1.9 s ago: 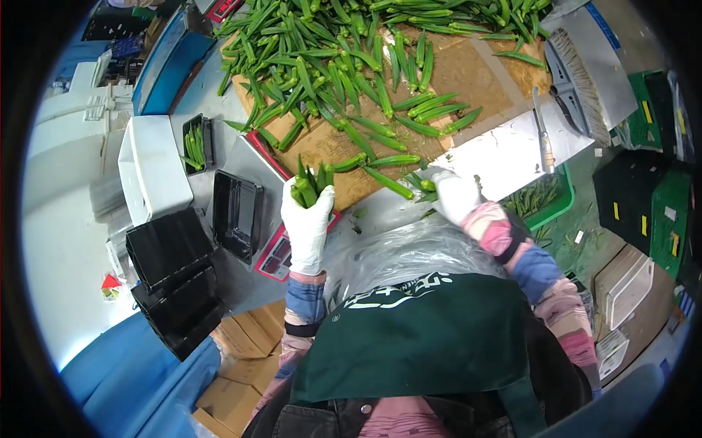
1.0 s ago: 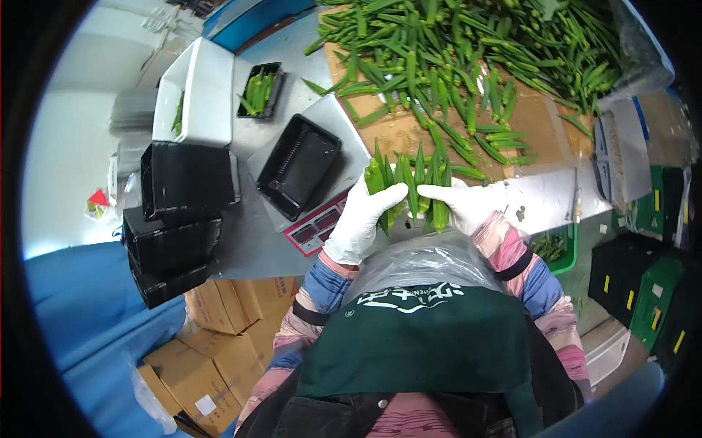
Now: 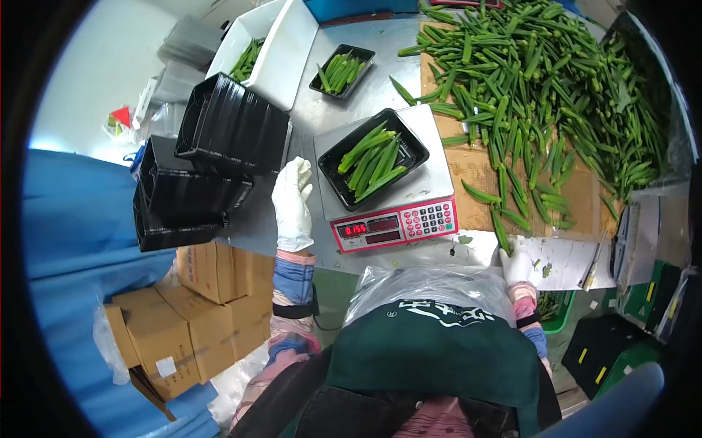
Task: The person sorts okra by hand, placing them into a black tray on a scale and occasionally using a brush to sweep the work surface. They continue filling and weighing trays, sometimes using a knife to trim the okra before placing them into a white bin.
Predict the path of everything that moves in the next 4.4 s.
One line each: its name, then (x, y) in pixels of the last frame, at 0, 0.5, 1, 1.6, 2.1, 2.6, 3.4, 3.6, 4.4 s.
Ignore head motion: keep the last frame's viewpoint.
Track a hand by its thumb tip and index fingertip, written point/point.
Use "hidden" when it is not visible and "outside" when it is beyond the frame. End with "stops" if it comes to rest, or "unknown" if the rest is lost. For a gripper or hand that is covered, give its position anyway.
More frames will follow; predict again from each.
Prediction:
black plastic tray: (373, 159) (373, 159) (373, 159) (373, 159) (373, 159) (381, 155) (343, 78) (347, 72) (347, 72)
bunch of okra: (372, 160) (372, 160) (372, 160) (372, 160) (372, 160) (377, 155) (342, 78) (347, 70) (347, 70)
okra pod: (500, 231) (538, 252) (461, 226) (390, 157) (377, 184) (383, 176) hidden hidden hidden
left hand: (290, 165)/(300, 160) (311, 174)/(314, 166) (442, 228)/(444, 210) (376, 176)/(370, 159) (277, 181)/(275, 173) (338, 167)/(338, 168) (316, 80)/(311, 78) (304, 74)/(291, 56) (194, 116)/(198, 123)
right hand: (502, 251)/(508, 242) (536, 275)/(525, 269) (475, 256)/(461, 252) (475, 245)/(467, 240) (475, 243)/(467, 238) (475, 240)/(467, 236) (479, 229)/(473, 225) (474, 227)/(468, 223) (481, 246)/(476, 245)

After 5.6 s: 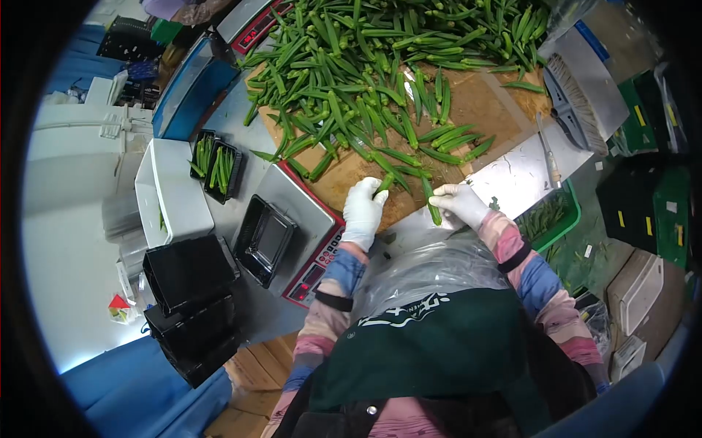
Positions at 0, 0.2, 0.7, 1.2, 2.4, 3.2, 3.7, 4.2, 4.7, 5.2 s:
bunch of okra: (385, 184) (390, 191) (346, 184) (370, 180) (391, 162) (386, 152) (382, 145) (390, 149) (421, 168) (422, 231)
bunch of okra: hidden hidden (486, 174) (468, 174) (466, 145) (433, 138) (457, 96) (460, 124) (448, 169) (444, 228)
left hand: (386, 195)/(382, 185) (383, 186)/(393, 176) (368, 175)/(366, 169) (379, 181)/(375, 172) (397, 164)/(395, 152) (411, 127)/(398, 113) (387, 129)/(388, 119) (399, 137)/(399, 119) (429, 176)/(424, 156) (401, 226)/(423, 217)
right hand: (429, 200)/(431, 199) (445, 199)/(440, 200) (484, 183)/(483, 174) (474, 177)/(468, 167) (467, 152)/(467, 134) (448, 139)/(438, 121) (452, 102)/(463, 94) (451, 115)/(454, 104) (438, 161)/(437, 155) (427, 238)/(419, 228)

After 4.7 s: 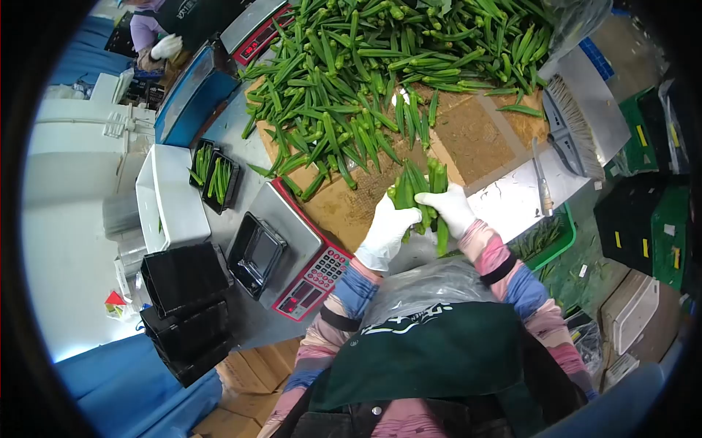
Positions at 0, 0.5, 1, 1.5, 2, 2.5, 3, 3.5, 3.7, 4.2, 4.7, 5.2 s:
black plastic tray: (257, 254) (257, 254) (257, 254) (257, 254) (257, 254) (279, 234) (281, 235) (281, 235) (281, 235) (280, 232) (213, 189) (211, 186)
bunch of okra: (408, 195) (406, 257) (298, 254) (251, 259) (251, 259) (279, 238) (286, 238) (286, 238) (286, 238) (284, 236) (214, 190) (209, 187)
bunch of okra: (437, 195) (428, 255) (312, 247) (261, 258) (261, 258) (291, 241) (294, 242) (294, 242) (294, 242) (289, 241) (213, 192) (201, 198)
okra pod: hidden hidden hidden hidden (341, 173) (353, 160) (346, 173) (269, 213) (269, 213) (269, 211) (200, 180) hidden
left hand: (413, 206)/(410, 185) (381, 256)/(404, 247) (270, 263)/(274, 241) (192, 268)/(205, 253) (214, 301)/(216, 293) (261, 269)/(243, 257) (242, 279)/(231, 271) (233, 289)/(225, 282) (224, 293)/(221, 286) (252, 261)/(253, 256) (206, 218)/(208, 214) (145, 285)/(134, 283)
right hand: (424, 191)/(424, 183) (407, 267)/(402, 256) (284, 272)/(284, 258) (305, 257)/(299, 254) (403, 239)/(395, 237) (366, 178)/(372, 169) (366, 194)/(362, 197) (329, 215)/(327, 204) (373, 226)/(372, 220) (371, 240)/(370, 233) (377, 234)/(375, 228) (372, 237)/(372, 231)

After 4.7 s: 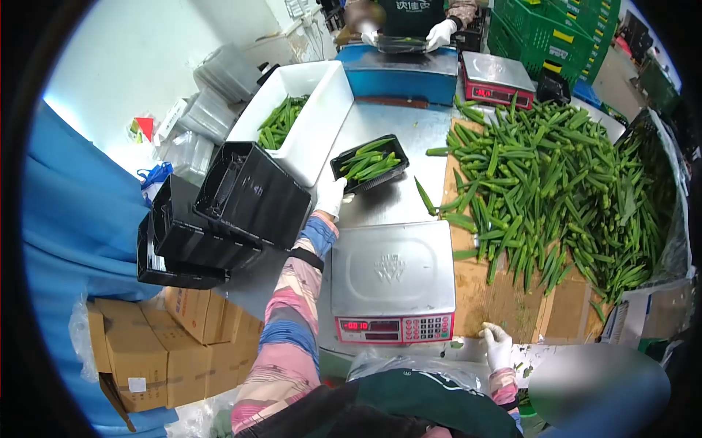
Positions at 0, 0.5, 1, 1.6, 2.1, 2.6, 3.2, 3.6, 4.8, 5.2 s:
left hand: (345, 180)/(345, 177) (249, 180)/(237, 162) (225, 186)/(228, 189) (380, 312)/(385, 297) (519, 203)/(502, 192) (546, 265)/(538, 243) (528, 355)/(549, 339) (511, 329)/(520, 315) (501, 325)/(499, 316) (512, 321)/(510, 309)
right hand: (485, 331)/(484, 324) (481, 330)/(480, 325) (483, 340)/(482, 334) (495, 343)/(495, 338) (558, 276)/(571, 270) (547, 269)/(555, 251) (561, 346)/(574, 327) (568, 327)/(576, 321) (544, 299)/(547, 290) (562, 397)/(569, 388)

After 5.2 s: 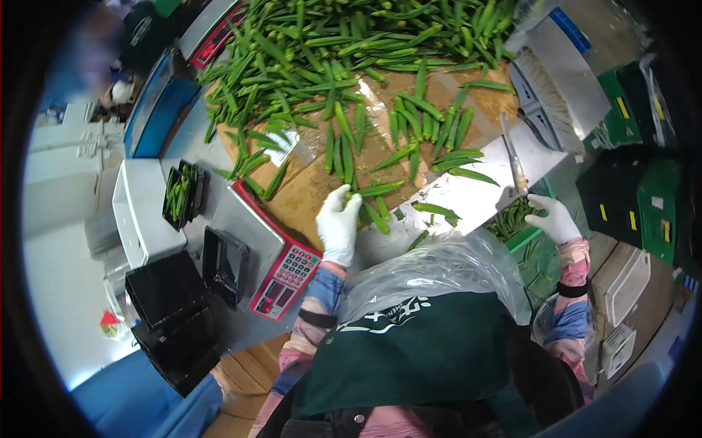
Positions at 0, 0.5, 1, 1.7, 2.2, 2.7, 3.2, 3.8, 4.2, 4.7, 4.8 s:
bunch of okra: (375, 191) (389, 194) (377, 172) (335, 205) (317, 195) (348, 186) (357, 194) (413, 160) (310, 176) (311, 145) (337, 148)
bunch of okra: hidden hidden hidden hidden hidden (444, 171) (500, 154) (446, 168) (497, 148) (417, 98) (415, 100)
okra pod: (434, 209) (434, 209) (434, 205) (372, 213) (500, 216) hidden hidden hidden hidden hidden hidden
left hand: (354, 198)/(345, 188) (359, 185)/(362, 174) (366, 184)/(362, 173) (343, 214)/(335, 213) (339, 199)/(332, 193) (367, 196)/(362, 192) (372, 204)/(367, 198) (403, 159)/(402, 155) (308, 177)/(314, 156) (328, 152)/(318, 140) (337, 156)/(323, 139)
right hand: (526, 216)/(527, 197) (532, 198)/(535, 184) (434, 210)/(435, 200) (373, 219)/(377, 209) (487, 221)/(493, 215) (449, 176)/(440, 162) (485, 158)/(489, 145) (457, 169)/(456, 157) (496, 141)/(479, 127) (427, 106)/(429, 96) (428, 105)/(428, 96)

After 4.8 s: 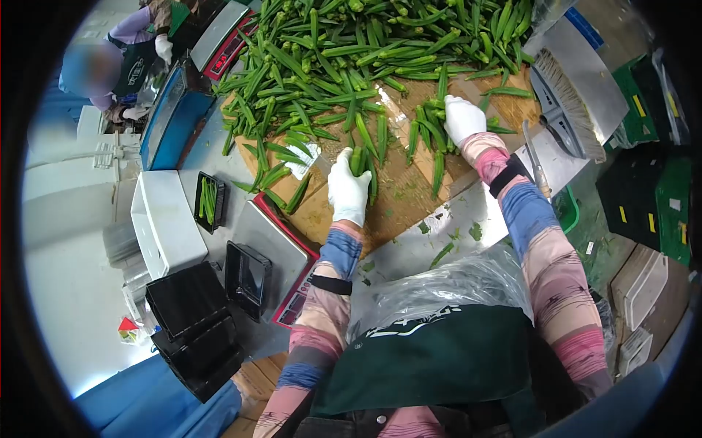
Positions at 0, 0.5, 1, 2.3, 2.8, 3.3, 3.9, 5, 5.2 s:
bunch of okra: (360, 162) (363, 167) (361, 178) (324, 271) (281, 281) (235, 276) (251, 276) stops
bunch of okra: (438, 109) (442, 145) (446, 170) (339, 271) (289, 276) (269, 274) (252, 277) (251, 285) (251, 285)
left hand: (360, 170)/(345, 152) (367, 174)/(348, 162) (373, 186)/(367, 168) (289, 300)/(296, 272) (251, 309)/(253, 286) (227, 301)/(216, 279) (207, 304)/(203, 293) (210, 316)/(211, 308) (223, 308)/(220, 302)
right hand: (450, 115)/(451, 106) (432, 171)/(446, 149) (435, 173)/(440, 156) (321, 287)/(310, 267) (274, 301)/(272, 275) (236, 286)/(240, 279) (225, 285)/(229, 274) (357, 177)/(364, 166) (356, 194)/(359, 183)

